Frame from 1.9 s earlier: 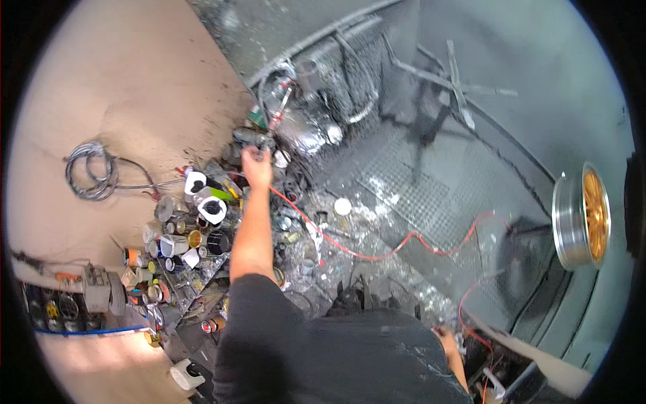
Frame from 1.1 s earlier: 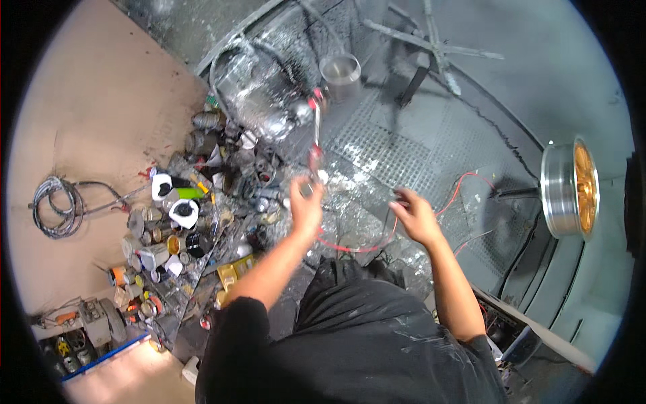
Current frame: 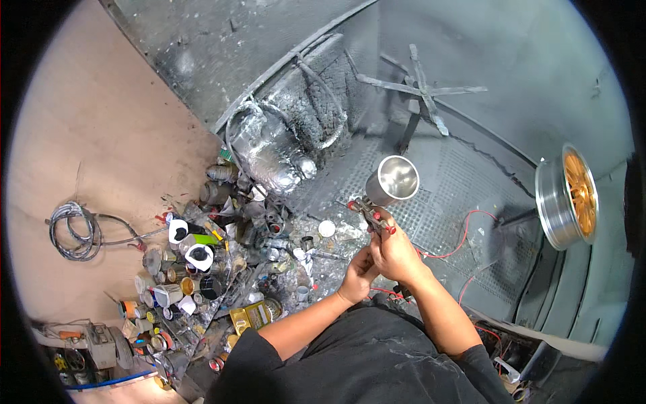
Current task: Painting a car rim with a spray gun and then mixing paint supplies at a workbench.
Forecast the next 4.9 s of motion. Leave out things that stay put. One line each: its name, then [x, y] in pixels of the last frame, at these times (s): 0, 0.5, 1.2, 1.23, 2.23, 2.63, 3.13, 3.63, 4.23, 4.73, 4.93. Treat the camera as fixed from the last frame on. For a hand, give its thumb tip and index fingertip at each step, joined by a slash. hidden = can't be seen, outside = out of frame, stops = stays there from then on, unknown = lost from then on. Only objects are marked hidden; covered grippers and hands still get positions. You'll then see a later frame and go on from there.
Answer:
spray gun with metal cup: [380, 206] [394, 203] [519, 246] [521, 248] [577, 264] [599, 259] [586, 246] [584, 196] [595, 212] [608, 236] [603, 248]
red air hose: [449, 254] [484, 260] [543, 218] [544, 218] [557, 215] [572, 236] hidden hidden hidden [582, 224] [579, 242]
gold and silver car rim: [567, 197] [567, 197] [567, 197] [567, 197] [567, 197] [567, 197] [567, 197] [567, 197] [567, 197] [552, 211] [556, 206]
left hand: [381, 268]/[380, 253] [387, 250]/[396, 239] [478, 271]/[477, 275] [481, 265]/[478, 268] [543, 236]/[542, 241] [548, 213]/[541, 228] [543, 194]/[535, 203] [568, 163]/[568, 169] [532, 150]/[531, 153] [527, 168]/[524, 171] [522, 174]/[519, 177]
right hand: [374, 237]/[375, 209] [382, 229]/[386, 218] [507, 255]/[515, 238] [509, 259]/[517, 242] [568, 260]/[575, 259] [590, 254]/[597, 254] [577, 240]/[584, 241] [581, 196]/[583, 189] [586, 207]/[592, 208] [598, 232]/[605, 233] [593, 244]/[600, 245]

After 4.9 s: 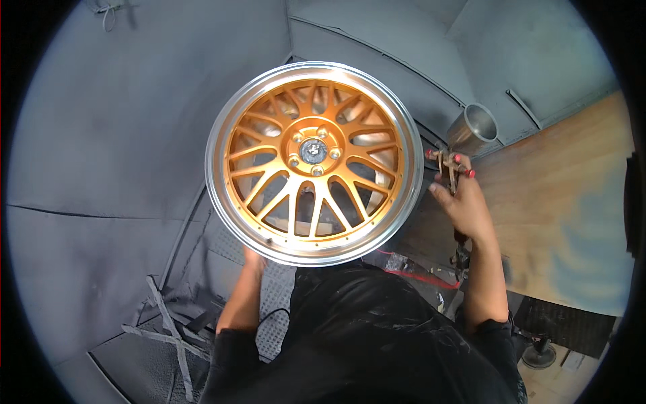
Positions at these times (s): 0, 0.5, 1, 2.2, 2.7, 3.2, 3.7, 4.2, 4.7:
spray gun with metal cup: [456, 154] [440, 199] [393, 134] [421, 163] [334, 243] [474, 119] [463, 225] [362, 362] outside
red air hose: [419, 278] [447, 287] [401, 254] [417, 265] [409, 260] [401, 254] [377, 290] [349, 318] [344, 373]
left hand: [257, 225]/[261, 221] [336, 273]/[339, 270] [315, 251]/[315, 249] [300, 250]/[298, 246] [201, 215]/[218, 204] [292, 288]/[296, 284] [351, 350]/[357, 349] [365, 375]/[362, 373] [421, 399]/[422, 397]
right hand: [434, 186]/[446, 157] [426, 244]/[429, 206] [377, 184]/[379, 147] [401, 212]/[406, 168] [352, 289]/[331, 238] [441, 156]/[453, 123] [441, 249]/[444, 218] [369, 350]/[351, 340] outside

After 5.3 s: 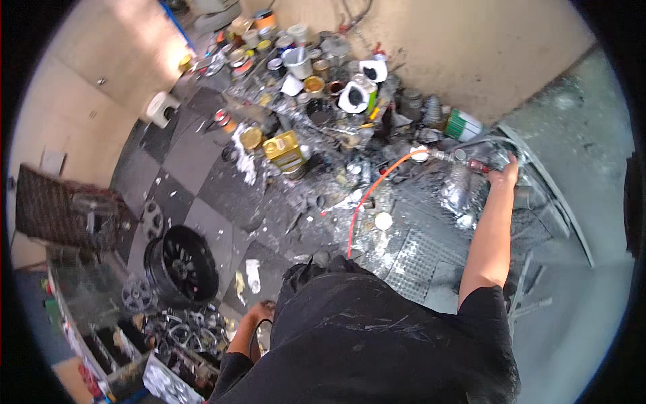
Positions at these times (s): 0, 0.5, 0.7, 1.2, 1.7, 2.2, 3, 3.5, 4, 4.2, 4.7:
red air hose: [365, 195] [380, 189] stops
green-labelled rectangular tin: [365, 89] [365, 89] [365, 89] [365, 89] [365, 89] [369, 88] [391, 125] [310, 113] [246, 127] [233, 133] [210, 137]
black paint pot: [319, 111] [319, 111] [319, 111] [319, 111] [319, 111] [319, 111] [319, 111] [319, 111] [319, 111] [319, 111] [328, 128]
left hand: [274, 311]/[274, 302] [273, 283]/[273, 278] [264, 268]/[265, 264] [230, 193]/[231, 193] [231, 224]/[231, 225] [243, 251]/[242, 251] [257, 180]/[257, 178] [270, 134]/[283, 114] [236, 140]/[249, 122] [225, 147]/[234, 131] [203, 149]/[208, 136]
right hand: [506, 150]/[500, 152] [463, 179]/[478, 175] [392, 217]/[398, 207] [346, 203]/[355, 199] [381, 115]/[386, 114] [372, 105]/[381, 92] [402, 139]/[412, 139] [316, 141]/[331, 125] [249, 150]/[259, 130] [275, 137]/[299, 130] [334, 140]/[338, 142]

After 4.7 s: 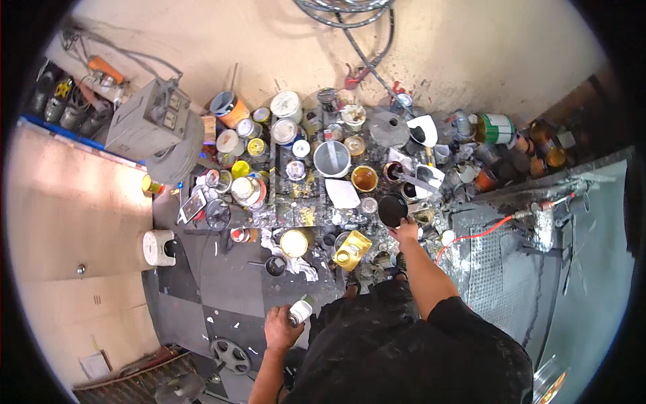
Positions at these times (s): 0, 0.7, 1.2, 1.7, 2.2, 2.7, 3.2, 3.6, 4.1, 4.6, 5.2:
green-labelled rectangular tin: [300, 311] [310, 318] [309, 308] [316, 305] [312, 307] [313, 309] [321, 307] [318, 311] [308, 321] [304, 342] [284, 314]
black paint pot: [392, 210] [394, 210] [396, 214] [400, 223] [395, 226] [392, 227] [386, 236] [394, 199] [335, 92] [349, 109] [346, 110]
small open can of dark paint: [409, 191] [409, 191] [409, 191] [409, 191] [409, 191] [409, 191] [409, 191] [409, 191] [409, 191] [409, 198] [410, 206]
left hand: [300, 324]/[291, 308] [311, 329]/[301, 314] [310, 321]/[299, 305] [316, 319]/[306, 303] [311, 320]/[302, 304] [310, 321]/[301, 306] [319, 321]/[309, 305] [318, 323]/[307, 310] [315, 335]/[299, 324] [312, 353]/[295, 345] [289, 329]/[274, 319]
right hand: [403, 218]/[403, 214] [403, 221]/[405, 217] [406, 227]/[406, 223] [410, 236]/[407, 233] [414, 230]/[412, 227] [409, 232]/[407, 229] [405, 232]/[404, 232] [418, 189]/[413, 185] [356, 102]/[360, 100] [360, 120]/[358, 120] [399, 215]/[417, 208]

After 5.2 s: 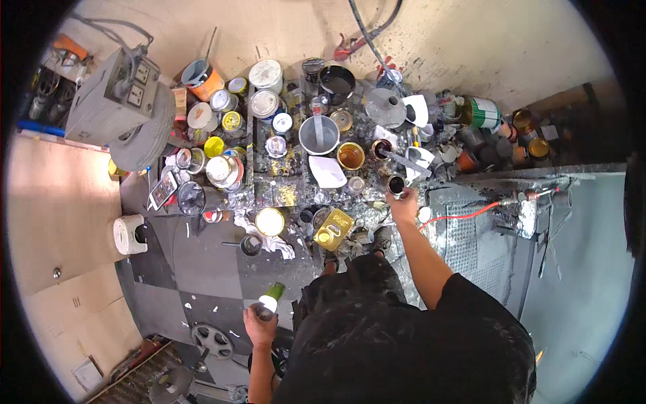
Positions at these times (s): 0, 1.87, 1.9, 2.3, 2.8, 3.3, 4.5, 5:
green-labelled rectangular tin: [268, 301] [392, 191] [391, 189] [388, 182] [384, 176] [384, 182] [390, 180] [390, 180]
small open can of dark paint: [397, 186] [410, 140] stops
left hand: [275, 317]/[260, 307] [385, 196]/[388, 178] [384, 197]/[388, 177] [384, 217]/[385, 198] [340, 288]/[332, 279] [321, 287]/[313, 273] [320, 222]/[317, 220] [359, 193]/[360, 175]
right hand: [384, 195]/[402, 188] [442, 191]/[440, 184] [442, 197]/[440, 191] [419, 221]/[419, 219] [387, 180]/[391, 163] [381, 187]/[387, 177] [424, 302]/[428, 297] [435, 261]/[435, 255]

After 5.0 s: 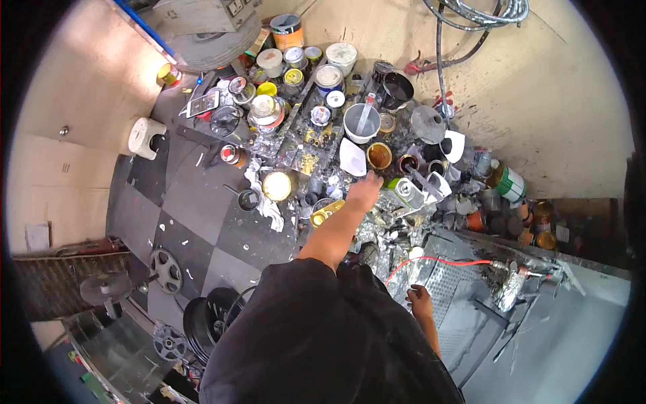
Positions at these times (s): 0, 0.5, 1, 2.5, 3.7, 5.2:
small metal tin: [374, 180] [360, 185] [403, 260] [366, 197] [370, 182] [408, 249]
left hand: [371, 193]/[379, 178] [354, 201]/[362, 186] [394, 267]/[408, 245] [355, 214]/[356, 194] [367, 194]/[373, 190] [383, 343]/[399, 324]
right hand: [408, 291]/[411, 286] [391, 261]/[395, 252] [393, 273]/[404, 247] [386, 282]/[395, 273] [369, 321]/[374, 320] [379, 353]/[374, 348]

